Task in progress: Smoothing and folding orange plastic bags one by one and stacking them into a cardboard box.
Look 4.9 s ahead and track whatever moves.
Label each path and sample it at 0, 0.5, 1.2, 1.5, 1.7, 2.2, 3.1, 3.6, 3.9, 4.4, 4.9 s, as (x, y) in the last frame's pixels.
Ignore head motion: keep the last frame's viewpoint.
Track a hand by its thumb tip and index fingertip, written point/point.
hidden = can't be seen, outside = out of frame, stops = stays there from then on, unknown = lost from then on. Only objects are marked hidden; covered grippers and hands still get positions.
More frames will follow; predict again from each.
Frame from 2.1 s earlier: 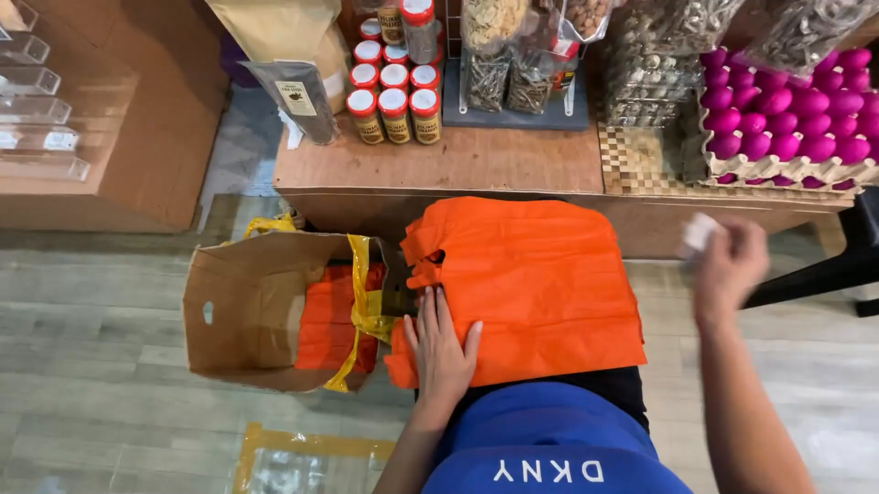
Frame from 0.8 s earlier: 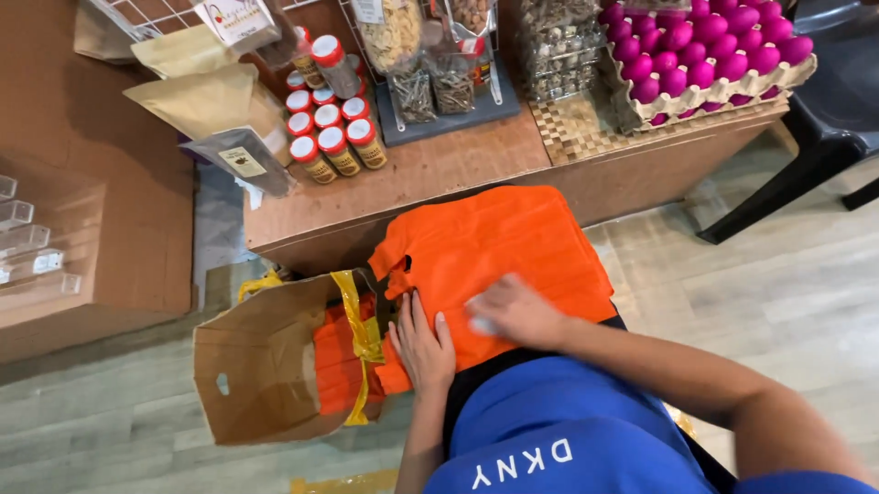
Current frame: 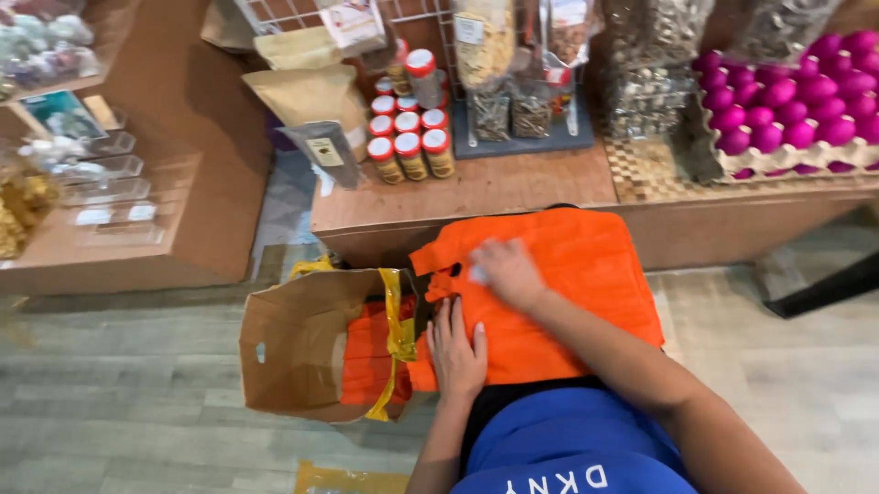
white tissue wipe: (478, 273) (614, 217) (600, 280) (668, 289) (678, 283) (667, 290) (675, 311) (653, 312) (652, 314) (660, 276) hidden
orange bag: (543, 295) (541, 297) (535, 285) (551, 286) (549, 285) (547, 286) (544, 285) (535, 282) (528, 274) (525, 278) (339, 262)
left hand: (481, 324)/(459, 298) (483, 321)/(460, 295) (487, 301)/(467, 277) (485, 306)/(460, 273) (549, 373)/(532, 306) (529, 358)/(536, 328) (520, 347)/(524, 316) (489, 330)/(509, 304) (434, 324)/(443, 307) (395, 298)/(401, 288) (153, 282)/(152, 271)
right hand: (480, 272)/(470, 256) (635, 217)/(632, 203) (606, 290)/(594, 268) (681, 289)/(669, 287) (689, 273)/(679, 275) (644, 287)/(653, 280) (643, 317)/(648, 314) (639, 313)/(641, 305) (636, 320)/(640, 311) (646, 280)/(647, 269) (447, 229)/(435, 227)

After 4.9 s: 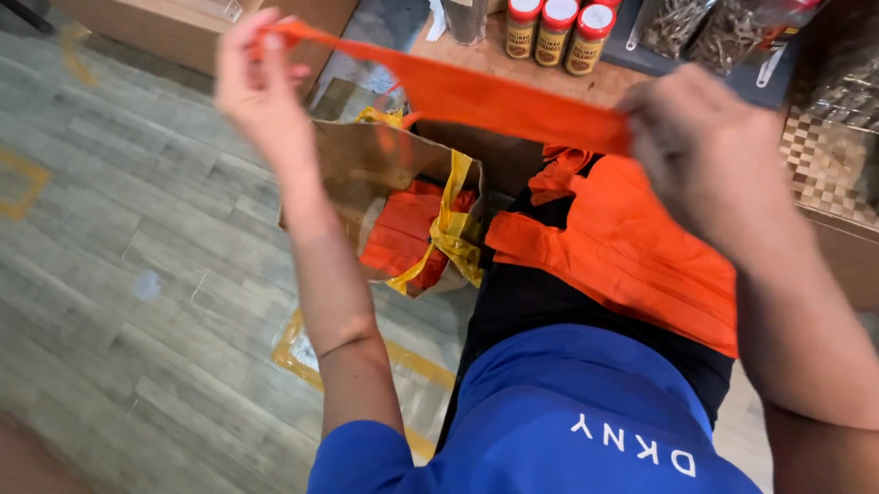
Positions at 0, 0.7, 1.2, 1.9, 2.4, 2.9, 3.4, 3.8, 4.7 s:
white tissue wipe: hidden hidden (787, 281) (807, 230) (772, 236) (770, 231) (783, 219) (848, 226) (841, 231)
orange bag: (488, 103) (671, 4) (661, 217) (644, 231) (634, 234) (658, 224) (690, 196) (703, 189) (710, 188)
left hand: (267, 32)/(269, 16) outside (507, 168)/(508, 160) (712, 246)/(760, 253) (770, 192)/(780, 163) (686, 194)/(686, 150) (711, 173)/(723, 111) (699, 143)/(703, 115) (722, 255)/(764, 177)
right hand: (638, 119)/(627, 109) outside/(872, 11) (765, 273)/(752, 261) (786, 216)/(789, 204) (752, 224)/(757, 216) (741, 216)/(756, 218) (757, 199)/(762, 202) (799, 202)/(815, 194) (827, 210)/(821, 198)

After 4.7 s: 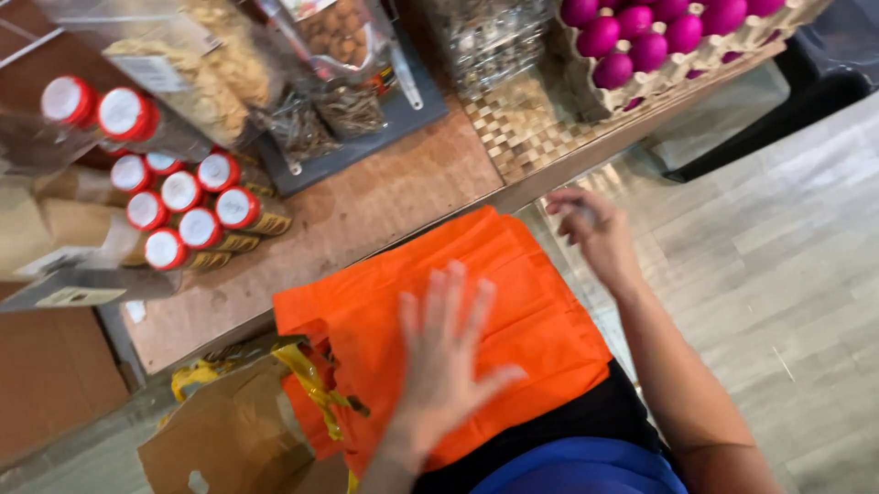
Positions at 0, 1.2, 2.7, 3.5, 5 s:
white tissue wipe: (586, 217) hidden (537, 236) (531, 160) (540, 208)
orange bag: (460, 329) (476, 291) (457, 345) (430, 263) (364, 188)
orange bag: (447, 485) (447, 485) (447, 485) (447, 485) (451, 363)
left hand: (526, 373)/(486, 284) (573, 372)/(559, 305) (353, 311)/(322, 286) (342, 264)/(331, 245) (324, 321)/(326, 332)
right hand: (562, 207)/(549, 199) (783, 90)/(858, 39) (515, 246)/(519, 237) (500, 162)/(505, 152) (543, 196)/(520, 178)

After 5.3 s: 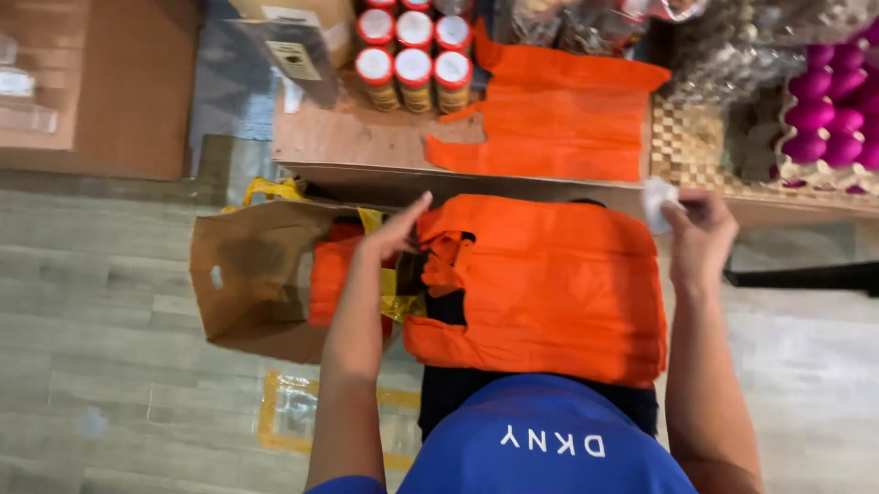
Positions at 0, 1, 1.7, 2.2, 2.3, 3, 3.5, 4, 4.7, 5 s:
white tissue wipe: (658, 203) (640, 217) (624, 237) (510, 275) (563, 273) (618, 295) (512, 332) (485, 291) hidden hidden
left hand: (428, 194)/(433, 200) (414, 209)/(407, 193) (479, 258)/(478, 227) (479, 290)/(473, 253) (482, 291)/(477, 254) (611, 289)/(613, 273) (518, 340)/(514, 336) (474, 298)/(469, 285) (454, 349)/(452, 351) (371, 352)/(383, 349)
right hand: (664, 208)/(677, 196) (655, 218)/(655, 221) (642, 244)/(632, 237) (519, 281)/(510, 276) (578, 287)/(571, 272) (644, 243)/(626, 239) (585, 280)/(580, 272) (607, 265)/(596, 257) (605, 267)/(597, 261) (618, 266)/(616, 262)

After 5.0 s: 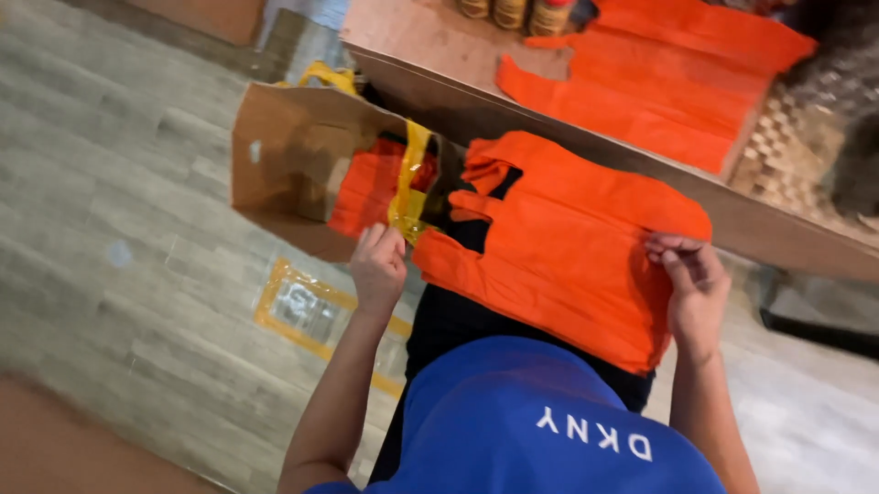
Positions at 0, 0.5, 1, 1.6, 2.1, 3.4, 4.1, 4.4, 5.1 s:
white tissue wipe: hidden hidden hidden hidden hidden (405, 265) (381, 262) (386, 257) (403, 228)
left hand: (383, 256)/(397, 256) (625, 364)/(661, 336) (634, 367)/(648, 338) (629, 368)/(641, 340) (629, 362)/(642, 339) (428, 262)/(426, 250) (407, 257)/(406, 238) (423, 249)/(423, 231) (435, 223)/(435, 223)
right hand: (667, 251)/(667, 245) (688, 352)/(674, 354) (648, 364)/(662, 353) (717, 274)/(718, 258) (711, 191)/(703, 187) (439, 287)/(436, 275) (448, 263)/(453, 269) (453, 256)/(457, 263) (455, 261)/(468, 246)

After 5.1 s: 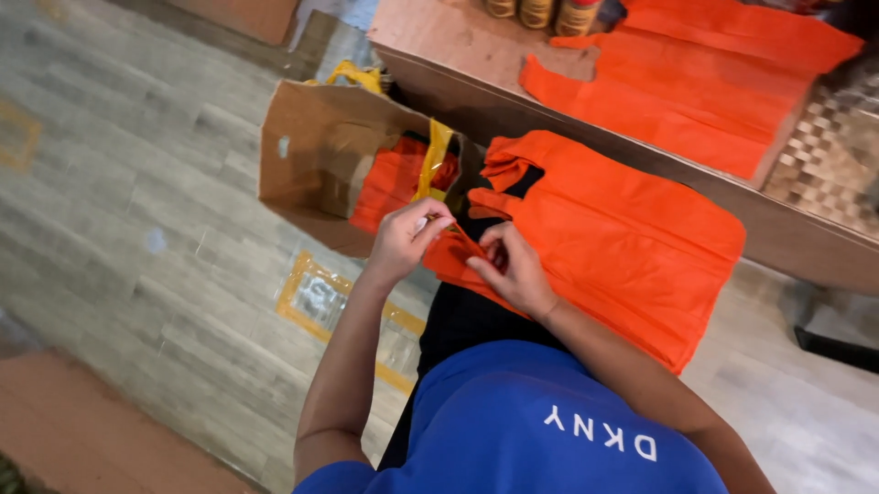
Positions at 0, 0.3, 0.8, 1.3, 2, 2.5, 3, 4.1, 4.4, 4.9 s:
white tissue wipe: (422, 224) (419, 221) (416, 219) (480, 76) hidden hidden (670, 116) hidden hidden hidden
orange bag: (618, 251) (619, 254) (614, 258) (704, 147) (701, 82) (711, 88) (718, 71) (693, 79) (689, 78) (693, 87)
left hand: (454, 220)/(453, 220) (443, 212)/(445, 215) (437, 207)/(443, 205) (510, 8)/(515, 13) outside (690, 9)/outside (662, 89)/(654, 62) (620, 127)/(595, 72) (630, 123)/(598, 72) (627, 127)/(600, 74)
right hand: (472, 259)/(485, 245) (527, 284)/(526, 271) (669, 362)/(672, 351) outside (845, 70)/(851, 49) (845, 76)/(854, 43) (681, 97)/(686, 86) (626, 120)/(625, 100) (764, 89)/(772, 84) (702, 53)/(711, 49)

